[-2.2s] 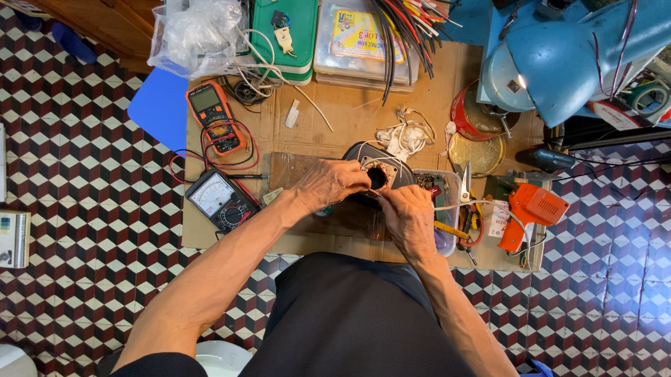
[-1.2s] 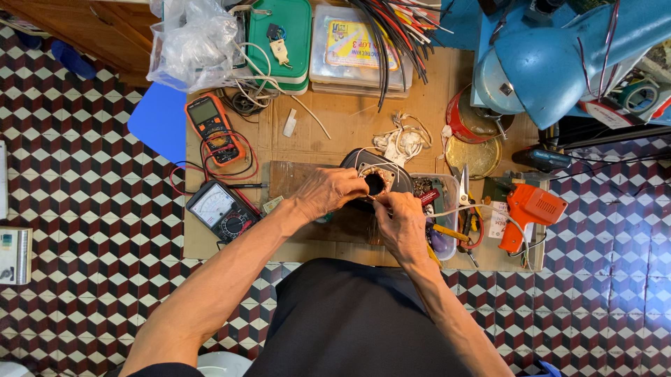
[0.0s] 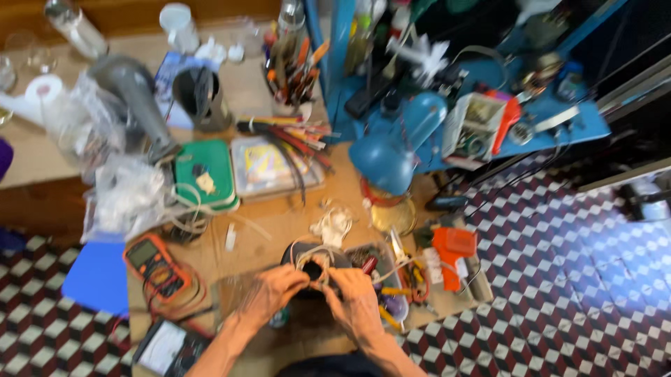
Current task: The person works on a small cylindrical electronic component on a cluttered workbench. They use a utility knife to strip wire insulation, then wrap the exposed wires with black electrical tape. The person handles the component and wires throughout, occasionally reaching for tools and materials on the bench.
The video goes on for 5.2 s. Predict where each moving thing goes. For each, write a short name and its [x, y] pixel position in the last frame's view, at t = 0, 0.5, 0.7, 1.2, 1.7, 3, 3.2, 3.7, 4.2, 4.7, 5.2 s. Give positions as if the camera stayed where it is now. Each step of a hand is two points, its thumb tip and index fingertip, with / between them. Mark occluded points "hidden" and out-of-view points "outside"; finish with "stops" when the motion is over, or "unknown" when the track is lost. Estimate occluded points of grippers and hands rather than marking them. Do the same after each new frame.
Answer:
copper-wound motor stator with lead wires: [313, 268] [327, 270] [313, 261] stops
small pale green card: [234, 321] [234, 321] [234, 321] [234, 321] [234, 321] [310, 319] [309, 348] outside outside [280, 301] [210, 329]
left hand: [304, 286]/[304, 280] [340, 275]/[343, 262] [392, 264]/[384, 269] [401, 241]/[406, 252] [297, 328]/[285, 331] outside/[277, 375] outside outside outside [257, 330]/[254, 326] [175, 367]/[172, 365]
right hand: [327, 290]/[330, 270] [449, 240]/[445, 254] [469, 204]/[457, 215] [430, 204]/[427, 228] [391, 232]/[384, 230] [302, 351]/[297, 345] outside outside/[314, 376] [324, 365]/[320, 363] [329, 343]/[327, 338] [337, 327]/[338, 321]

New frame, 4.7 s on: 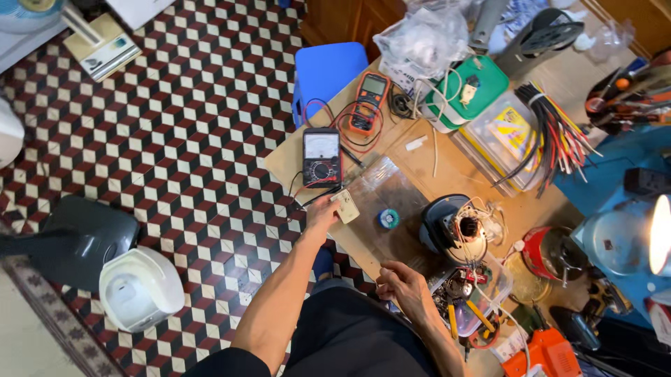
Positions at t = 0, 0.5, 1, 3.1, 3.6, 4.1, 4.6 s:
small pale green card: [345, 206] [295, 162] [270, 160] hidden hidden hidden hidden
left hand: [339, 200]/[337, 195] [283, 152]/[281, 149] [281, 163]/[273, 152] [496, 190]/[475, 178] [489, 187]/[470, 178] [493, 178]/[478, 167] outside
right hand: [386, 269]/[381, 264] [402, 268]/[398, 267] [400, 273]/[393, 270] outside outside outside outside

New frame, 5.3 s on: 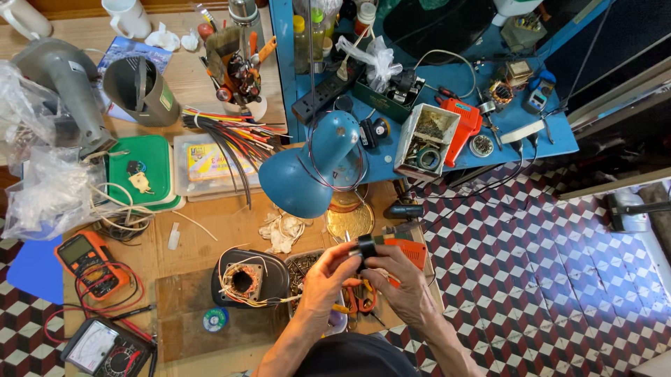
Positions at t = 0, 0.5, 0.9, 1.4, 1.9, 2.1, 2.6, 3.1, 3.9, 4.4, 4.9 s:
black electrical tape roll: [359, 254] [309, 262] [310, 256] [304, 266] [306, 276] [306, 276] [308, 280] [312, 283] stops
black tape roll with green core: [368, 245] [384, 159] [377, 158] stops
left hand: [352, 259]/[354, 245] [291, 261]/[310, 245] [293, 251]/[313, 246] [287, 264]/[301, 252] [289, 278]/[300, 259] [306, 291]/[309, 261] [300, 273]/[305, 271] [303, 268]/[314, 268] [321, 299]/[318, 268] [317, 298]/[317, 268] [319, 302]/[310, 265]
right hand: [368, 275]/[367, 263] [376, 173]/[376, 164] [388, 209]/[387, 198] [304, 285]/[306, 264] [301, 296]/[303, 285] [309, 297]/[307, 286] [306, 294]/[307, 282] [318, 285]/[312, 287] [333, 289]/[331, 274] [329, 293]/[325, 279] [335, 287]/[335, 280]

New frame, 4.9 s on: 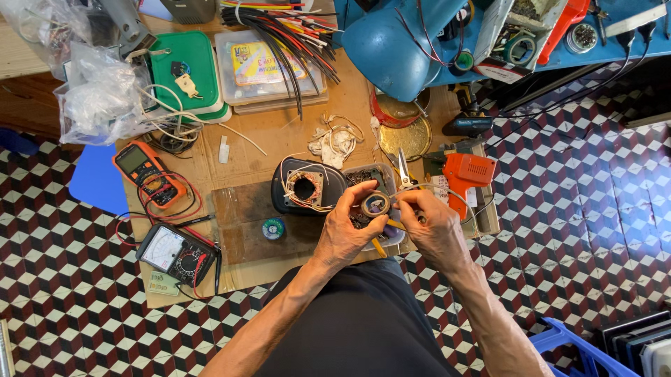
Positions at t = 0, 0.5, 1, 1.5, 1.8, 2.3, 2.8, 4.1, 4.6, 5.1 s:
black electrical tape roll: [375, 204] [377, 208] [375, 206] [376, 210] [371, 205] [371, 206] [368, 206] [363, 189] [370, 193] [373, 195]
left hand: [385, 220]/[374, 183] [386, 225]/[376, 184] [385, 222]/[372, 186] [386, 225]/[374, 189] [383, 218]/[371, 186] [382, 221]/[372, 189] [380, 220]/[369, 188] [367, 206]/[352, 182] [359, 198]/[359, 185] [360, 199]/[360, 190]
right hand: [402, 205]/[400, 199] [399, 205]/[392, 202] [398, 204]/[390, 202] [392, 206]/[393, 204] [397, 202]/[394, 201] [392, 206]/[386, 203] [387, 203]/[388, 202] [370, 195]/[364, 185] [375, 198]/[373, 192] [373, 201]/[375, 191]

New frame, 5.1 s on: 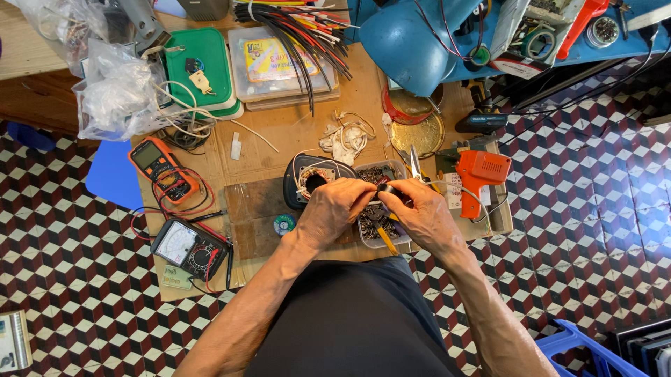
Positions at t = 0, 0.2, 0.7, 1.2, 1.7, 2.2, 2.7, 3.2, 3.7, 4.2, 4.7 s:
black electrical tape roll: [384, 192] [384, 192] [381, 194] [383, 195] [383, 198] [385, 207] [385, 226] [382, 254] [386, 264] [369, 274] [351, 286]
left hand: [370, 196]/[371, 186] [373, 197]/[369, 190] [370, 193]/[369, 191] [373, 197]/[374, 189] [374, 194]/[371, 192] [367, 195]/[375, 198] [376, 221]/[376, 218] [376, 250]/[376, 248] [367, 252]/[372, 252] [387, 296]/[387, 292] [343, 278]/[345, 277]
right hand: [383, 197]/[386, 188] [384, 200]/[385, 189] [385, 200]/[386, 193] [384, 201]/[385, 193] [386, 207]/[386, 202] [392, 218]/[388, 208] [393, 236]/[390, 227] [389, 254]/[382, 253] [397, 277]/[401, 285] [393, 302]/[379, 287] [356, 292]/[349, 283]

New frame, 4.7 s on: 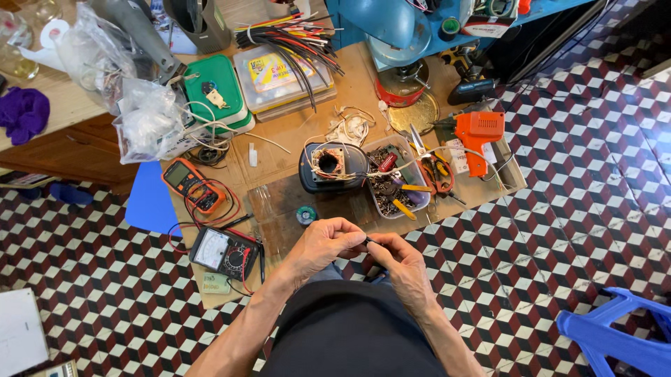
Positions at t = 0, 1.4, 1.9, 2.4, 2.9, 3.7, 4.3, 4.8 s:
black electrical tape roll: [367, 243] [380, 184] [378, 164] [368, 184] hidden hidden hidden [352, 192]
left hand: [358, 234]/[361, 237] [326, 182]/[325, 170] [332, 175]/[329, 170] [332, 175]/[331, 169] [331, 162]/[333, 155] [338, 165]/[338, 165] [332, 164]/[328, 162] [336, 163]/[334, 163]
right hand: [373, 246]/[366, 243] [390, 168]/[385, 166] [384, 145]/[380, 143] [370, 172]/[369, 172] [352, 173]/[351, 170] [350, 173]/[350, 170] [344, 183]/[352, 178] [354, 179]/[354, 181]

